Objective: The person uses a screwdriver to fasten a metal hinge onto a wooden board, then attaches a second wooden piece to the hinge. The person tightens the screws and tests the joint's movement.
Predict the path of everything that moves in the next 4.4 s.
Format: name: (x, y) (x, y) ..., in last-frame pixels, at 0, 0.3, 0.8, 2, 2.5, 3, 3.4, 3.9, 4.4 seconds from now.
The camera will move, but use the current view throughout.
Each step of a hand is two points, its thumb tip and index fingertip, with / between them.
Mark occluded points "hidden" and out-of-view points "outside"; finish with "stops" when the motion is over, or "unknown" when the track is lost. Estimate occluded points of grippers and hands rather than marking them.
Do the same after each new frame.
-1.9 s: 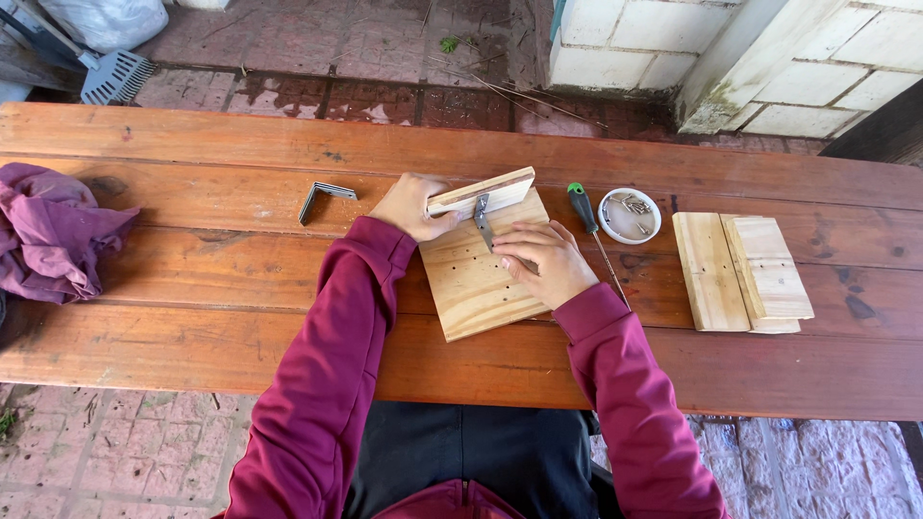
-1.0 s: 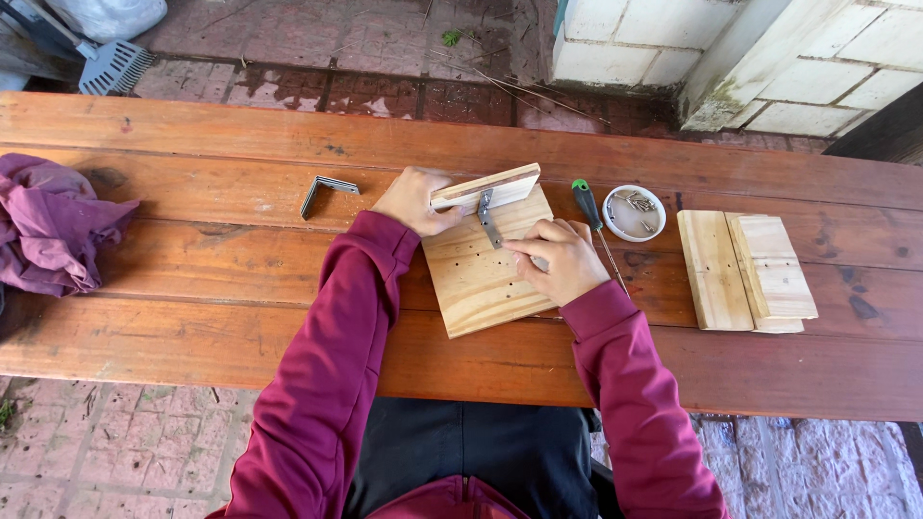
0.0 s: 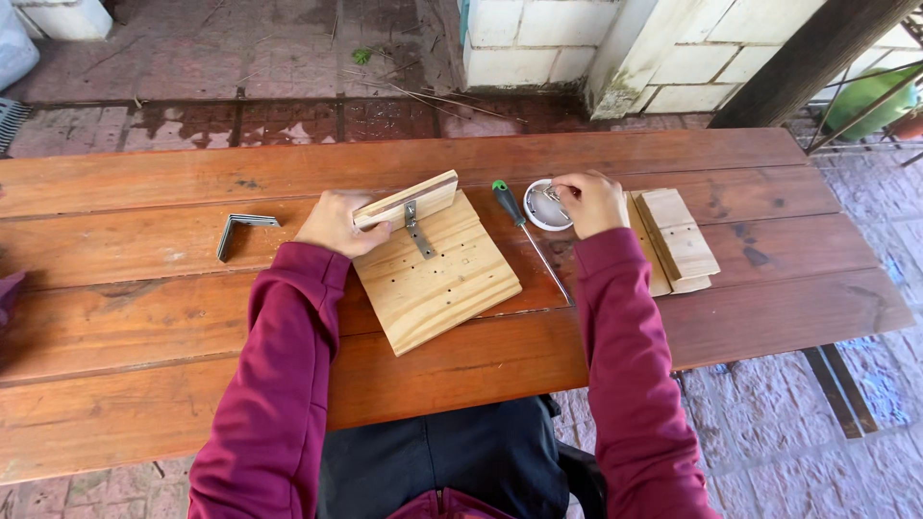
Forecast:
screwdriver with green and black handle: (519, 219) (519, 219) (519, 219) (519, 219) (519, 219) (519, 219) (519, 191) (519, 139) (396, 162)
small metal screw: hidden hidden (507, 169) (404, 232) (405, 231) (409, 231) (410, 237) (410, 237) hidden
left hand: (389, 228)/(372, 223) (391, 228)/(374, 221) (391, 228)/(376, 220) (393, 227)/(375, 223) (392, 227)/(374, 223) (391, 227)/(374, 223) (388, 230)/(374, 222) (375, 205)/(372, 180) (410, 204)/(410, 180)
right hand: (554, 187)/(550, 179) (536, 195)/(537, 191) (513, 177)/(522, 170) (413, 234)/(409, 228) (411, 232)/(419, 226) (416, 231)/(411, 226) (441, 209)/(454, 208) (518, 158)/(525, 119) (424, 144)/(405, 89)

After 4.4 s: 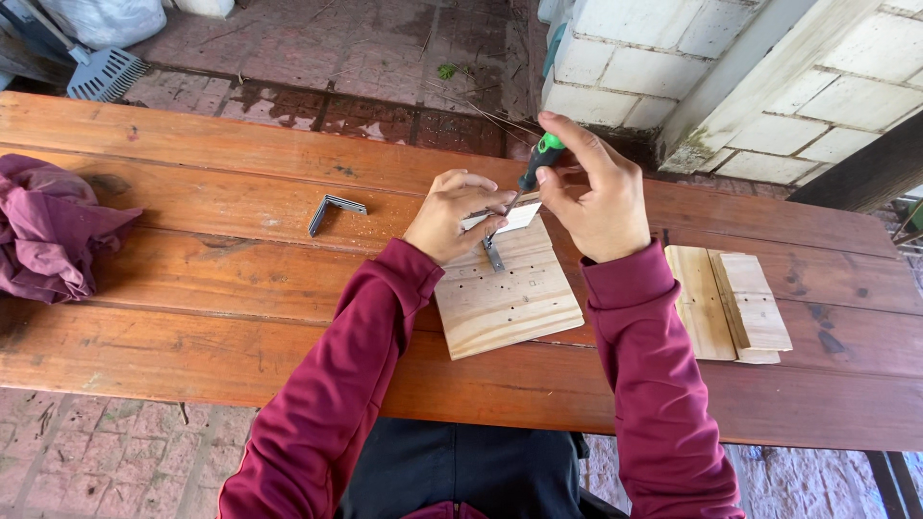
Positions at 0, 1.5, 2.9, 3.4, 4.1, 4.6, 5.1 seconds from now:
left hand: (506, 218)/(512, 196) (506, 219)/(505, 210) (508, 224)/(507, 211) (509, 230)/(508, 220) (502, 232)/(505, 226) (504, 235)/(504, 231) (501, 236)/(498, 234)
right hand: (547, 166)/(547, 114) (545, 162)/(533, 108) (566, 141)/(542, 133) (520, 133)/(601, 179) (502, 108)/(571, 135) (525, 118)/(598, 170) (516, 155)/(585, 166)

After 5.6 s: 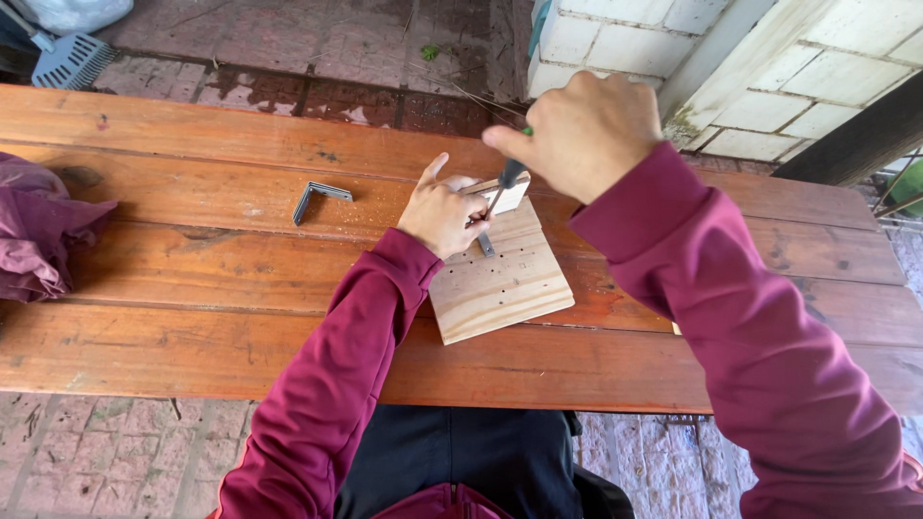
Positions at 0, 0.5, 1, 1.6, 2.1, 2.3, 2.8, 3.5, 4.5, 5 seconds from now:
screwdriver with green and black handle: (508, 177) (503, 172) (684, 195) (563, 201) stops
small metal screw: hidden hidden hidden hidden hidden (614, 216) (527, 201) (489, 244) stops
left hand: (486, 222)/(483, 219) (484, 221)/(482, 221) (477, 204)/(469, 192) (474, 214)/(470, 187) (474, 214)/(469, 190) (474, 212)/(470, 188) (475, 210)/(473, 181) (477, 212)/(479, 185) stops
right hand: (488, 139)/(552, 144) (494, 108)/(559, 158) (669, 206)/(707, 200) (594, 250)/(600, 254) (616, 224)/(611, 218) (614, 222)/(615, 218) (529, 207)/(530, 197) (492, 245)/(489, 238) (483, 258)/(492, 236) (484, 259)/(491, 233)

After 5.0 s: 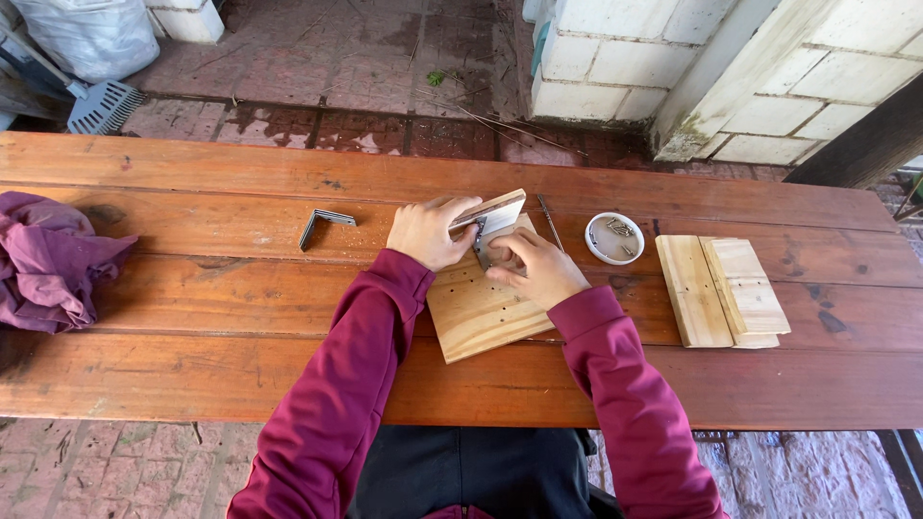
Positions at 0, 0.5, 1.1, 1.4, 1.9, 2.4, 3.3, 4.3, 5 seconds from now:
screwdriver with green and black handle: (551, 225) (551, 225) (622, 234) (548, 212) (531, 210) (523, 211) (507, 215) stops
left hand: (477, 227)/(480, 204) (476, 226)/(480, 201) (483, 211)/(491, 197) (515, 243)/(530, 214) (511, 249)/(518, 244) (518, 241)/(523, 236) (506, 243)/(514, 248) (507, 248)/(511, 257) (505, 251)/(508, 262)
right hand: (487, 278)/(494, 252) (512, 259)/(525, 242) (633, 235)/(651, 209) (563, 195)/(568, 156) (553, 191)/(546, 155) (499, 166)/(565, 185) (510, 182)/(513, 179) (512, 179)/(512, 176) (502, 167)/(538, 173)

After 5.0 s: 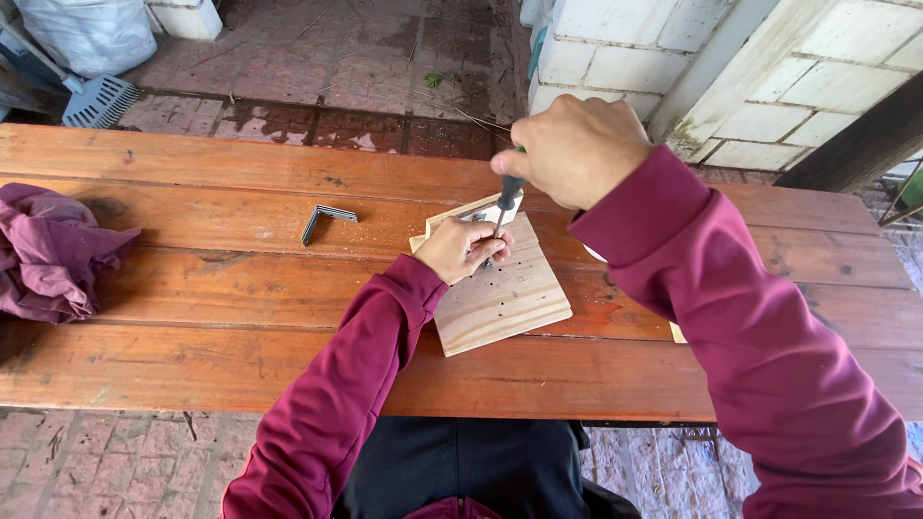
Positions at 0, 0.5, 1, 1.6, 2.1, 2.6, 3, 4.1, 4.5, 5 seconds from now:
screwdriver with green and black handle: (506, 199) (500, 194) (493, 200) (503, 201) (511, 202) (573, 215) (596, 202) (508, 193) (503, 194) (495, 196)
left hand: (503, 244)/(505, 255) (503, 243)/(504, 253) (501, 243)/(503, 253) (482, 250)/(476, 244) (469, 233)/(468, 201) (472, 228)/(466, 205) (491, 237)/(495, 218) (499, 254)/(499, 252) (489, 252)/(497, 252) (498, 256)/(499, 254)
right hand: (502, 161)/(536, 167) (497, 178)/(512, 167) (475, 148)/(517, 160) (447, 146)/(426, 131) (516, 122)/(502, 171) (594, 174)/(599, 189) (647, 171)/(621, 165) (511, 141)/(492, 140) (499, 139)/(477, 144) (478, 148)/(480, 159)

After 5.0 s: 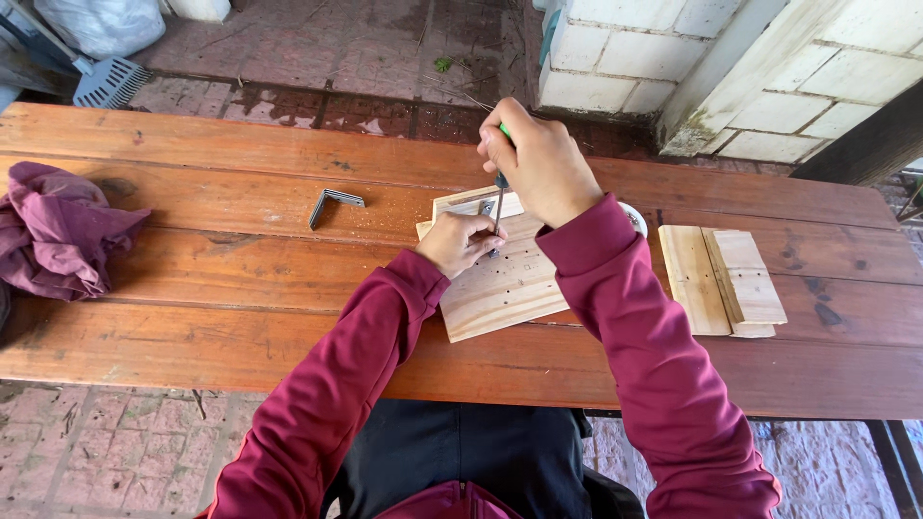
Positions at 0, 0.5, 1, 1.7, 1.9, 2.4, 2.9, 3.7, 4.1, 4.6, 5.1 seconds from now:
screwdriver with green and black handle: (502, 179) (498, 197) (511, 175) (515, 173) (501, 169) (512, 175) (508, 203) (500, 197) (501, 197) (515, 187) (507, 209)
right hand: (486, 129)/(487, 141) (488, 137)/(520, 135) (501, 127)/(490, 142) (512, 180)/(503, 150) (515, 177)/(497, 158) (516, 192)/(512, 159) (506, 192)/(521, 161) (512, 193)/(512, 176) (523, 174)/(519, 173) (525, 188)/(530, 169) (505, 197)/(521, 163)

